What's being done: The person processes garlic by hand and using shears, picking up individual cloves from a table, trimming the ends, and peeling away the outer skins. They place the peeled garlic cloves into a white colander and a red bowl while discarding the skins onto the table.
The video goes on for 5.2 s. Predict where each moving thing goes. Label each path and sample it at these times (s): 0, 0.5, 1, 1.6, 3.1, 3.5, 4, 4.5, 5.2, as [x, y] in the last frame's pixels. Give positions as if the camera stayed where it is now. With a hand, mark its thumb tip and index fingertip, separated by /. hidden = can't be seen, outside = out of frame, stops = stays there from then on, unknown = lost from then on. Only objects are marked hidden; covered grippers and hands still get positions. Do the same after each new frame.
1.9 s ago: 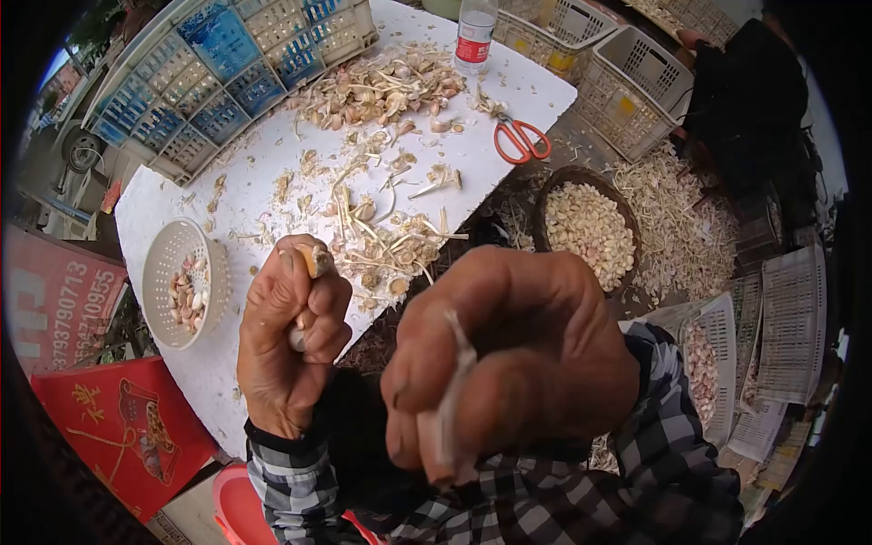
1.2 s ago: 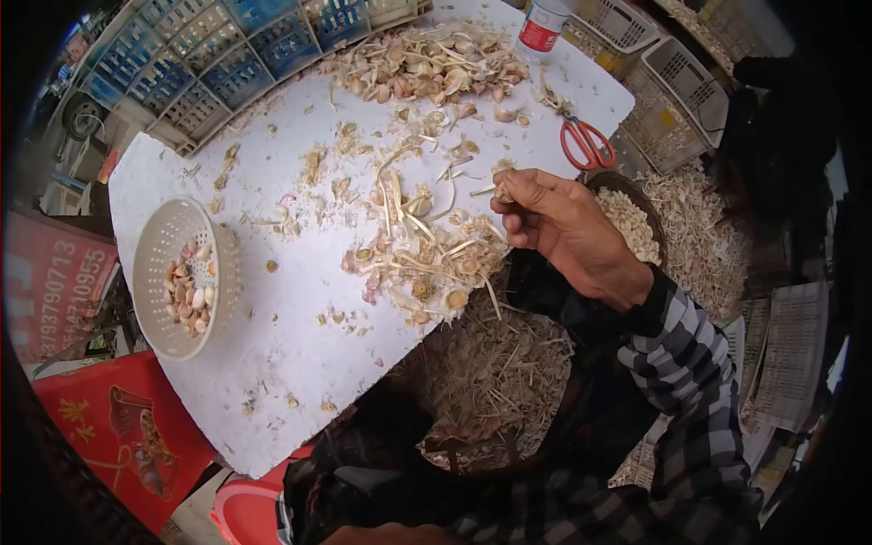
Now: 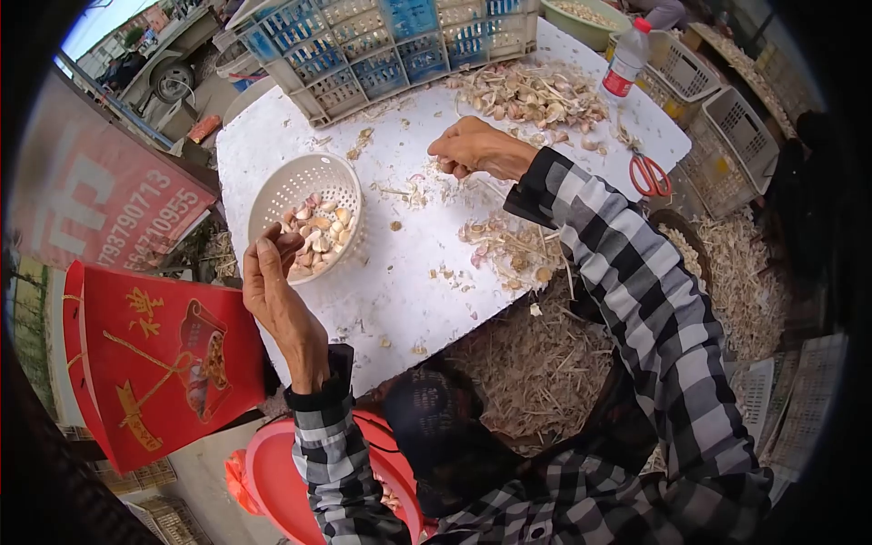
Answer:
heap of garlic stems and skins: [515, 251] [515, 251] [515, 251] [515, 251] [515, 251] [519, 253] [521, 317] hidden hidden
handful of unpeeled garlic cloves: hidden hidden hidden hidden [425, 185] [410, 193] [387, 208] [452, 211] [527, 216]
left hand: [266, 240]/[280, 225] [366, 142]/[384, 134] [496, 175]/[507, 179] [487, 175]/[490, 173] [418, 176]/[420, 172] [406, 175]/[409, 166] [385, 187]/[384, 185] [424, 188]/[424, 180] [522, 187]/[532, 188]
right hand: [432, 151]/[438, 159] [541, 168]/[537, 162] [545, 189]/[538, 179] [526, 170]/[525, 172] [560, 213]/[560, 195] [569, 279]/[567, 273] [543, 293]/[537, 278] [576, 195]/[573, 195] [572, 156]/[559, 157]

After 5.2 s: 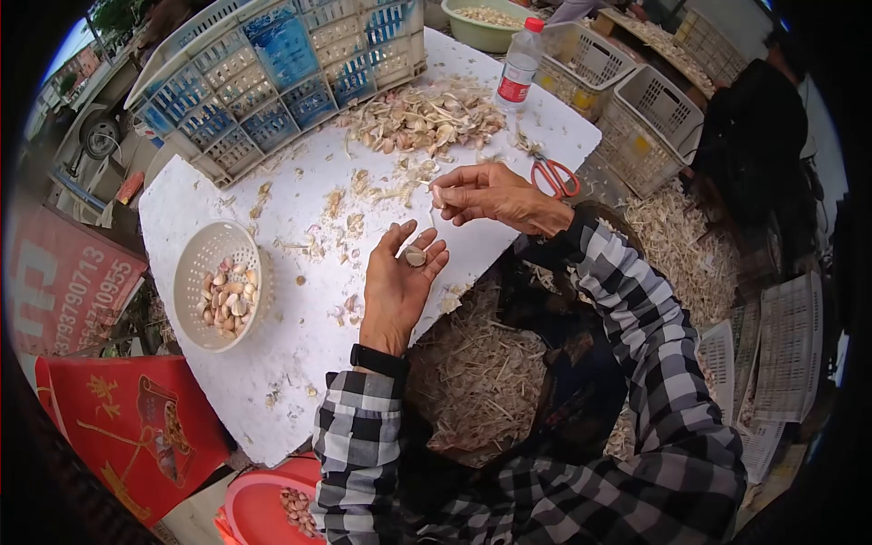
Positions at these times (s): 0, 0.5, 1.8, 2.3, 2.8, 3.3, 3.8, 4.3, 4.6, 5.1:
red-handled scissors: [549, 172] [549, 172] [549, 172] [547, 172] [491, 221] [453, 256] [454, 246] [457, 246] [453, 251] [458, 256]
handful of unpeeled garlic cloves: [414, 256] [400, 250] [406, 240] [418, 236] [413, 220] [400, 218] [408, 221] [394, 212] [394, 213] [402, 217]
pale garlic clove: [437, 196] [482, 162] [410, 219] hidden hidden hidden hidden hidden hidden hidden
left hand: [403, 230]/[417, 226] [382, 228]/[402, 223] [388, 212]/[415, 217] [413, 221]/[421, 218] [404, 215]/[409, 208] [399, 221]/[399, 217] [396, 217]/[400, 210] [387, 208]/[390, 205] [389, 208]/[392, 206] [397, 211]/[396, 210]
right hand: [450, 189]/[441, 189] [482, 167]/[484, 160] [422, 260]/[411, 240] [554, 182]/[559, 166] [479, 233]/[487, 217] [443, 274]/[463, 260] [444, 259]/[453, 268] [447, 265]/[464, 253] [444, 269]/[458, 254] [445, 268]/[455, 269]

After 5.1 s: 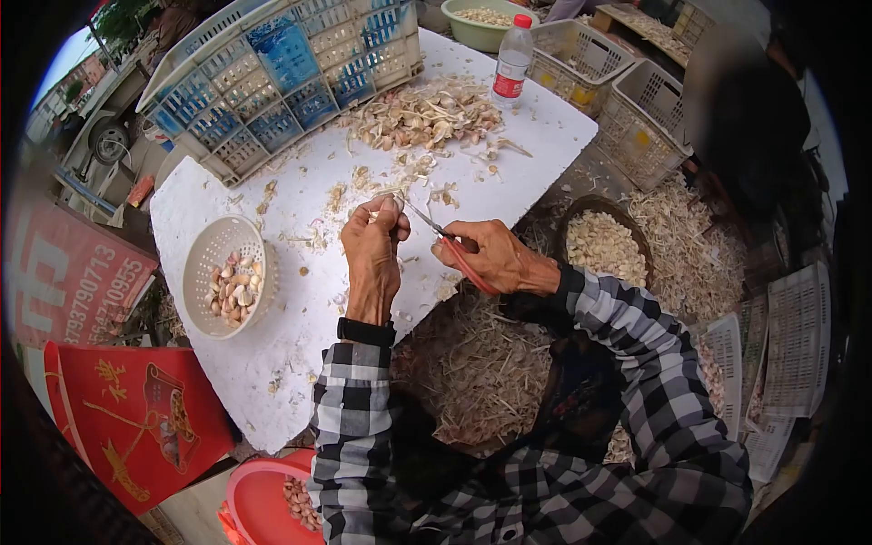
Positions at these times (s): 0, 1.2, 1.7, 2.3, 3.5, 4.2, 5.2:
red-handled scissors: [450, 243] [559, 153] stops
pile of garlic cloves and husks: [424, 116] [424, 116] [424, 116] [424, 116] [406, 120] [409, 150] [409, 150]
handful of unpeeled garlic cloves: [395, 206] [384, 234] [379, 238] [389, 296] [393, 269] [378, 250] [385, 243]
left hand: [390, 200]/[391, 200] [379, 215]/[380, 205] [373, 215]/[377, 207] [375, 261]/[388, 253] [388, 240]/[389, 236] [366, 232]/[368, 222] [373, 216]/[385, 215]
right hand: [436, 252]/[448, 255] [505, 181]/[494, 172] [490, 220]/[490, 213] [289, 210]/[278, 197] [413, 133]/[422, 109] [464, 152]/[460, 135] [441, 190]/[429, 171]

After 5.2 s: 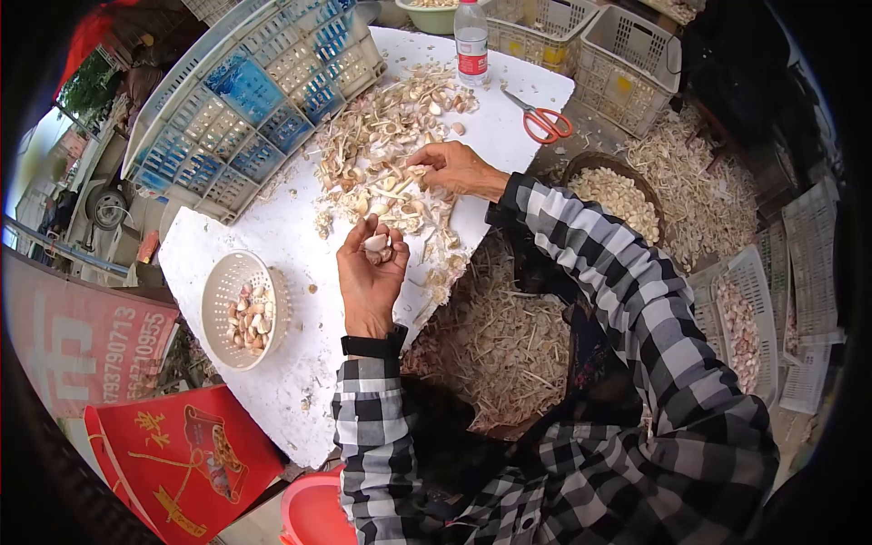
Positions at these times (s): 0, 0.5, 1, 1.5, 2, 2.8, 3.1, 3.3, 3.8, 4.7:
red-handled scissors: [538, 117] [538, 117] [538, 117] [538, 117] [538, 117] [538, 117] [532, 117] [540, 131] [491, 155] [475, 155]
handful of unpeeled garlic cloves: [377, 247] hidden hidden hidden hidden [392, 249] [401, 251] hidden hidden [406, 245]
garlic bulb piece: [418, 173] [397, 200] [389, 203] [398, 206] [390, 209] [387, 211] [395, 212] stops
left hand: [360, 223]/[372, 220] [390, 207]/[391, 207] [385, 203]/[387, 207] [400, 202]/[400, 202] [389, 204]/[386, 200] [382, 207]/[391, 210] [396, 208]/[403, 213] [409, 206]/[416, 216] [413, 208]/[419, 222] [402, 208]/[410, 212]
right hand: [423, 183]/[409, 166] [415, 203]/[393, 187] [402, 210]/[387, 192] [409, 202]/[404, 197] [407, 213]/[403, 202] [583, 128]/[584, 122] [542, 126]/[545, 115] [551, 152]/[554, 136] [510, 171]/[503, 150] [483, 127]/[477, 121]

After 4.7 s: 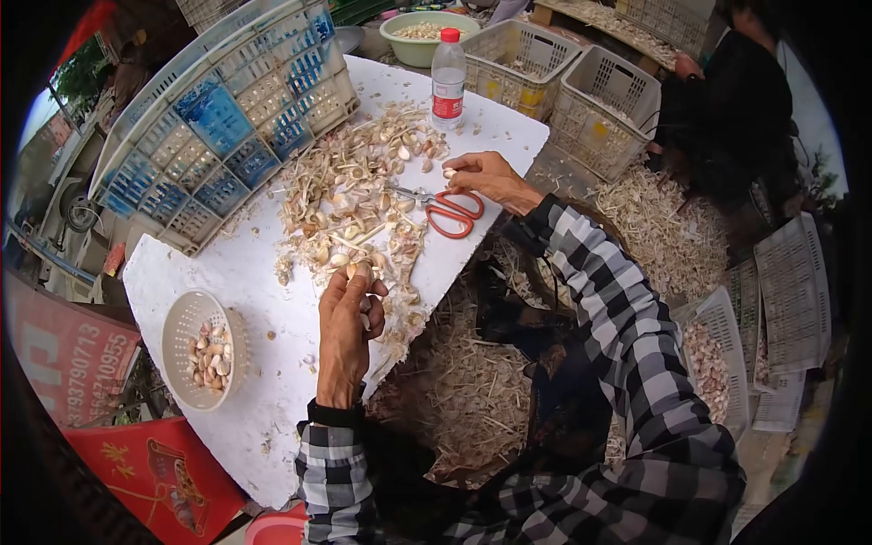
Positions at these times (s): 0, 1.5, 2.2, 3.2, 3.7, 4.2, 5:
red-handled scissors: [440, 206] [440, 206] [440, 206] [440, 296] [456, 278] [465, 289] [437, 306]
garlic bulb piece: [360, 272] [347, 270] [349, 270] [376, 285] [375, 283] hidden hidden
left hand: [362, 269]/[370, 273] [345, 267]/[352, 271] [347, 267]/[354, 272] [387, 287]/[391, 286] [383, 290]/[391, 288] [206, 312]/[198, 303] [311, 281]/[307, 280]
right hand: [452, 179]/[447, 170] [686, 544]/outside [595, 218]/[590, 205] [440, 321]/[440, 283] [443, 292]/[455, 292] [456, 300]/[464, 293] [441, 320]/[447, 307]

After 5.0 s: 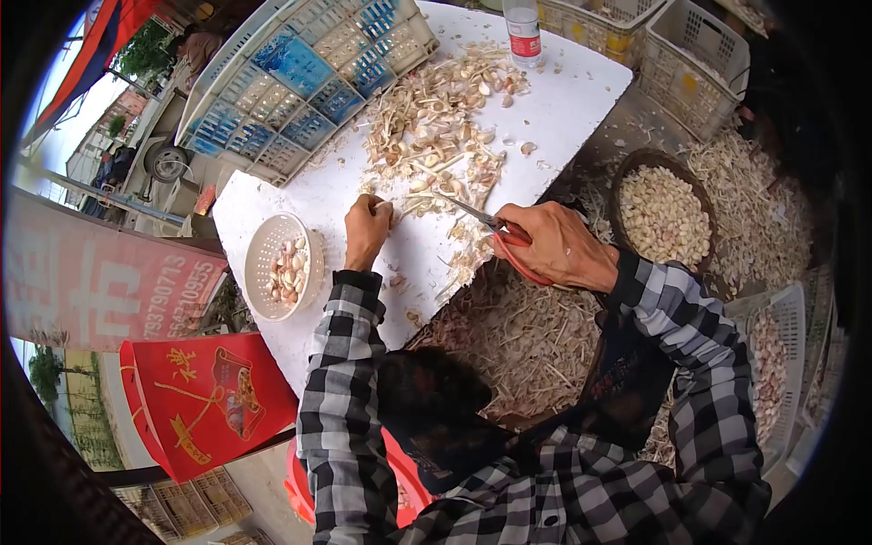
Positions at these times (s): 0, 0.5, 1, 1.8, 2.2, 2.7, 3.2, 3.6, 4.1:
red-handled scissors: [497, 229] [470, 233] [490, 208] [475, 221] [458, 233] [486, 203] [519, 186] [548, 183] [654, 141]
pinkish garlic clove: [377, 207] [410, 216] [406, 211] [393, 229] [415, 245] [406, 250] hidden hidden hidden
left hand: [388, 204]/[385, 204] [407, 212]/[411, 214] [401, 207]/[414, 206] [384, 198]/[398, 202] [402, 208]/[411, 219] [396, 219]/[404, 228] [462, 196]/[469, 192] [431, 164]/[423, 155] [437, 171]/[429, 159]
right hand: [499, 243]/[509, 232] [468, 250]/[474, 218] [472, 220]/[483, 236] [466, 237]/[489, 234] [461, 248]/[468, 222] [465, 210]/[479, 223] [499, 207]/[500, 190] [534, 198]/[536, 184] [648, 148]/[657, 137]

